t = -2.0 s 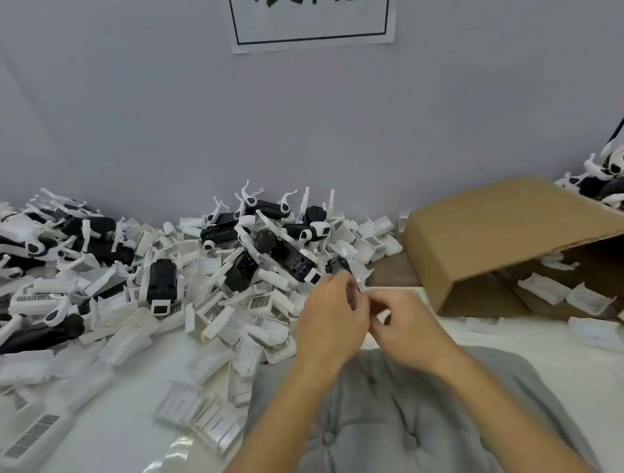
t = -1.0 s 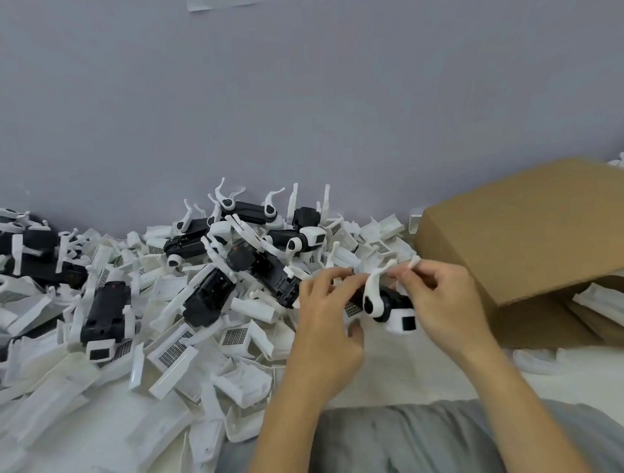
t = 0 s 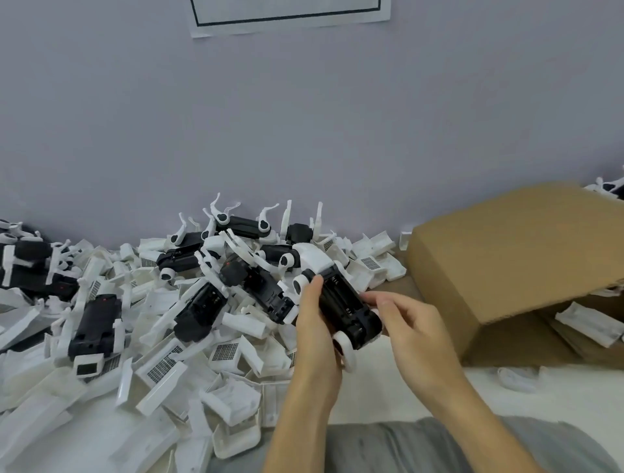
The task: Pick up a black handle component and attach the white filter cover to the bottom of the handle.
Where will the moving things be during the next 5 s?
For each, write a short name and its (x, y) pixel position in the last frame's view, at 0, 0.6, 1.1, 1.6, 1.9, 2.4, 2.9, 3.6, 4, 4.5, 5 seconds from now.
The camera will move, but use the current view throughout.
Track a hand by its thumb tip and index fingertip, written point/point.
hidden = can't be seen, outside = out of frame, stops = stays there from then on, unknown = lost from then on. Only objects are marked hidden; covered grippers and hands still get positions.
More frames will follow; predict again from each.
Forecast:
black handle body with white legs: (341, 302) (368, 298) (373, 299) (369, 299) (374, 295) (403, 308) (377, 288) (330, 289) (356, 282) (358, 287) (358, 287)
left hand: (327, 273)/(349, 288) (353, 281)/(373, 281) (369, 282)/(382, 282) (366, 286)/(375, 283) (376, 300)/(383, 292) (394, 326)/(409, 319) (368, 292)/(382, 281) (343, 272)/(353, 278) (346, 279)/(363, 273) (344, 281)/(367, 280) (344, 282)/(364, 289)
right hand: (381, 298)/(356, 296) (350, 338)/(363, 299) (352, 338)/(374, 314) (353, 344)/(367, 315) (380, 313)/(389, 274) (383, 305)/(401, 283) (379, 293)/(397, 257) (362, 306)/(353, 303) (370, 299)/(364, 293) (362, 314)/(350, 307) (362, 319)/(351, 314)

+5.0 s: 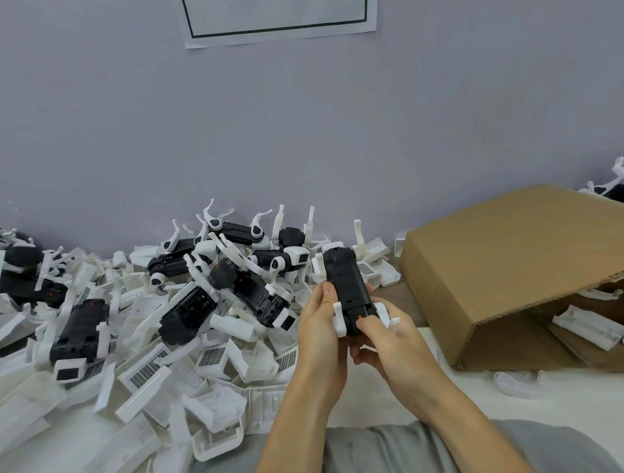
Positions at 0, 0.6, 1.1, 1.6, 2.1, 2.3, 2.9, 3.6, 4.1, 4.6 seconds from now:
black handle body with white legs: (348, 288) (348, 288) (349, 289) (351, 288) (348, 288) (348, 288) (308, 268) (307, 278) (285, 267) (292, 269)
left hand: (334, 282)/(355, 291) (334, 284)/(352, 292) (333, 284)/(351, 288) (332, 283)/(352, 287) (331, 283)/(350, 287) (331, 284)/(350, 286) (305, 267)/(326, 260) (291, 257)/(321, 265) (276, 254)/(287, 250) (279, 256)/(283, 255)
right hand: (351, 321)/(340, 315) (356, 322)/(340, 310) (356, 322)/(341, 312) (357, 322)/(343, 308) (358, 328)/(342, 311) (356, 324)/(340, 308) (376, 311)/(366, 276) (332, 344)/(327, 306) (333, 333)/(338, 292) (316, 308)/(328, 313)

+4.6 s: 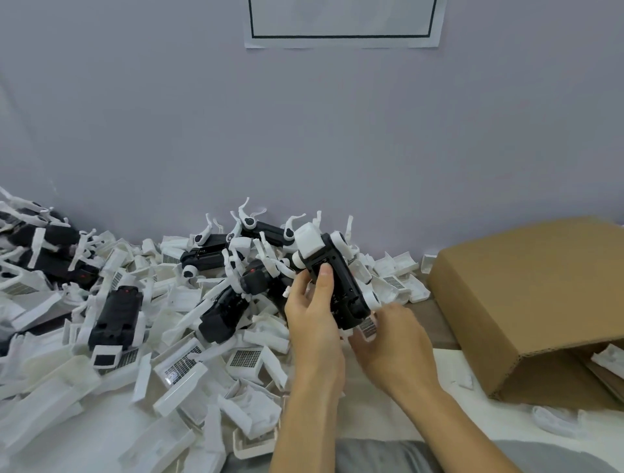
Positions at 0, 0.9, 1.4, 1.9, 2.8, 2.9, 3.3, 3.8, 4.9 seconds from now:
black handle body with white legs: (333, 278) (408, 303) (408, 318) (400, 313) (393, 304) (399, 305) (416, 311) (406, 308) (454, 286)
white filter cover with grille: (367, 328) (458, 336) (446, 311) (445, 296) (389, 303) (395, 305) (412, 315) (401, 307) (460, 278)
left hand: (324, 265)/(324, 262) (386, 283)/(387, 278) (392, 302)/(394, 294) (390, 298)/(391, 287) (381, 287)/(386, 285) (386, 288)/(392, 282) (399, 290)/(418, 301) (386, 286)/(412, 302) (354, 285)/(378, 284)
right hand: (351, 320)/(363, 326) (456, 337)/(451, 313) (444, 317)/(442, 290) (439, 298)/(446, 277) (402, 302)/(410, 283) (402, 299)/(395, 297) (415, 290)/(390, 299) (403, 295)/(386, 303) (453, 284)/(435, 303)

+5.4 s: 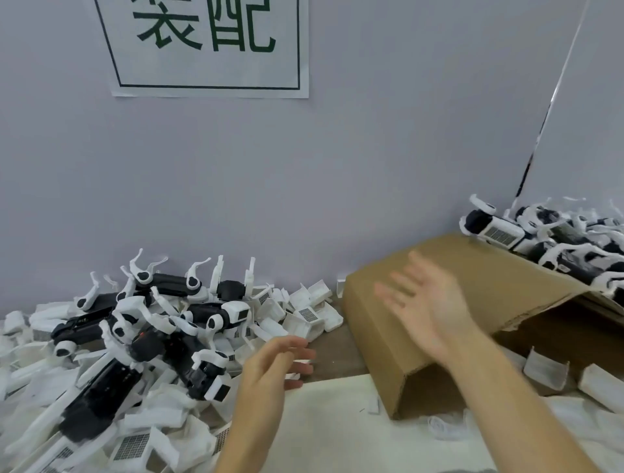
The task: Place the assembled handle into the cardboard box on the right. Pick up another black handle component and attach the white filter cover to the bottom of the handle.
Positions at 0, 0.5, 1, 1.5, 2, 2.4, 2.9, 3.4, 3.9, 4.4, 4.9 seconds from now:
black handle body with white legs: (100, 398) (100, 398) (108, 386) (43, 330) (236, 329) (265, 338) (294, 338) (294, 338) (298, 337) (309, 339) (329, 340)
left hand: (286, 358)/(310, 349) (208, 286)/(233, 282) (139, 387)/(84, 414) (70, 327)/(43, 319) (220, 313)/(251, 306) (248, 332)/(272, 317) (286, 330)/(301, 315) (287, 332)/(302, 322) (292, 328)/(304, 318) (306, 343)/(319, 323) (319, 352)/(335, 338)
right hand: (405, 257)/(395, 263) (325, 355)/(308, 346) (313, 359)/(293, 356) (311, 361)/(292, 355) (315, 359)/(297, 349) (314, 369)/(290, 348) (269, 376)/(277, 349) (274, 374)/(292, 361) (276, 371)/(297, 369) (305, 340)/(316, 303) (305, 332)/(330, 314)

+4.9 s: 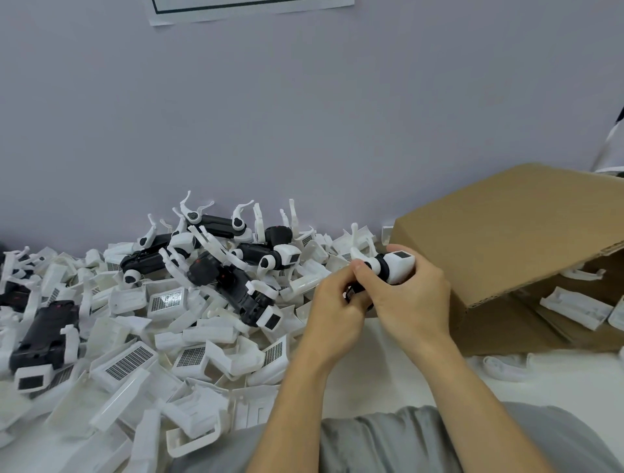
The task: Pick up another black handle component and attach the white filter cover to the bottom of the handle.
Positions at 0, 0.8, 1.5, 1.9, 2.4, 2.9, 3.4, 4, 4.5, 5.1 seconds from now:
black handle body with white legs: (375, 272) (325, 269) (320, 264) (320, 265) (330, 262) (331, 263) (334, 265) (332, 264) (323, 263) (335, 261)
left hand: (365, 286)/(382, 273) (313, 250)/(336, 254) (302, 250)/(330, 251) (313, 255)/(334, 249) (322, 255)/(338, 261) (322, 255)/(339, 259) (323, 258)/(338, 258) (324, 258)/(340, 259) (316, 258)/(330, 250) (345, 259)/(334, 250)
right hand: (350, 262)/(377, 248) (389, 263)/(369, 257) (372, 257)/(336, 266) (353, 311)/(327, 264) (337, 293)/(330, 264) (338, 294)/(329, 267) (338, 296)/(327, 267) (341, 298)/(327, 266) (343, 275)/(348, 249) (362, 267)/(354, 264)

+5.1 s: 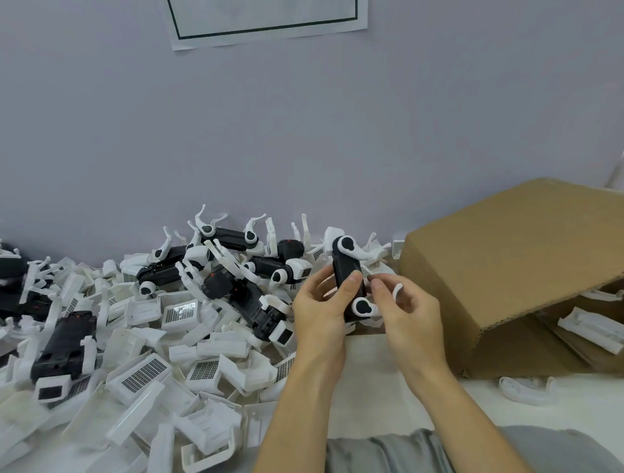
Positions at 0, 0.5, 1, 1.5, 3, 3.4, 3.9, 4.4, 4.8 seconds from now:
black handle body with white legs: (347, 276) (365, 277) (370, 278) (380, 297) (314, 278) (316, 278) (342, 285) (340, 285) (334, 282)
white filter cover with grille: hidden hidden hidden hidden hidden (382, 313) (394, 276) (377, 283) (376, 292)
left hand: (358, 274)/(346, 265) (352, 281)/(358, 261) (372, 286)/(358, 267) (343, 259)/(349, 252) (311, 255)/(332, 271) (314, 256)/(332, 271) (355, 266)/(356, 272) (359, 268)/(357, 273) (357, 271)/(350, 274)
right hand: (374, 283)/(367, 280) (363, 282)/(361, 273) (383, 281)/(366, 285) (394, 299)/(400, 321) (366, 320)/(352, 342) (367, 308)/(358, 307) (399, 285)/(393, 265) (369, 292)/(392, 270) (360, 290)/(369, 272)

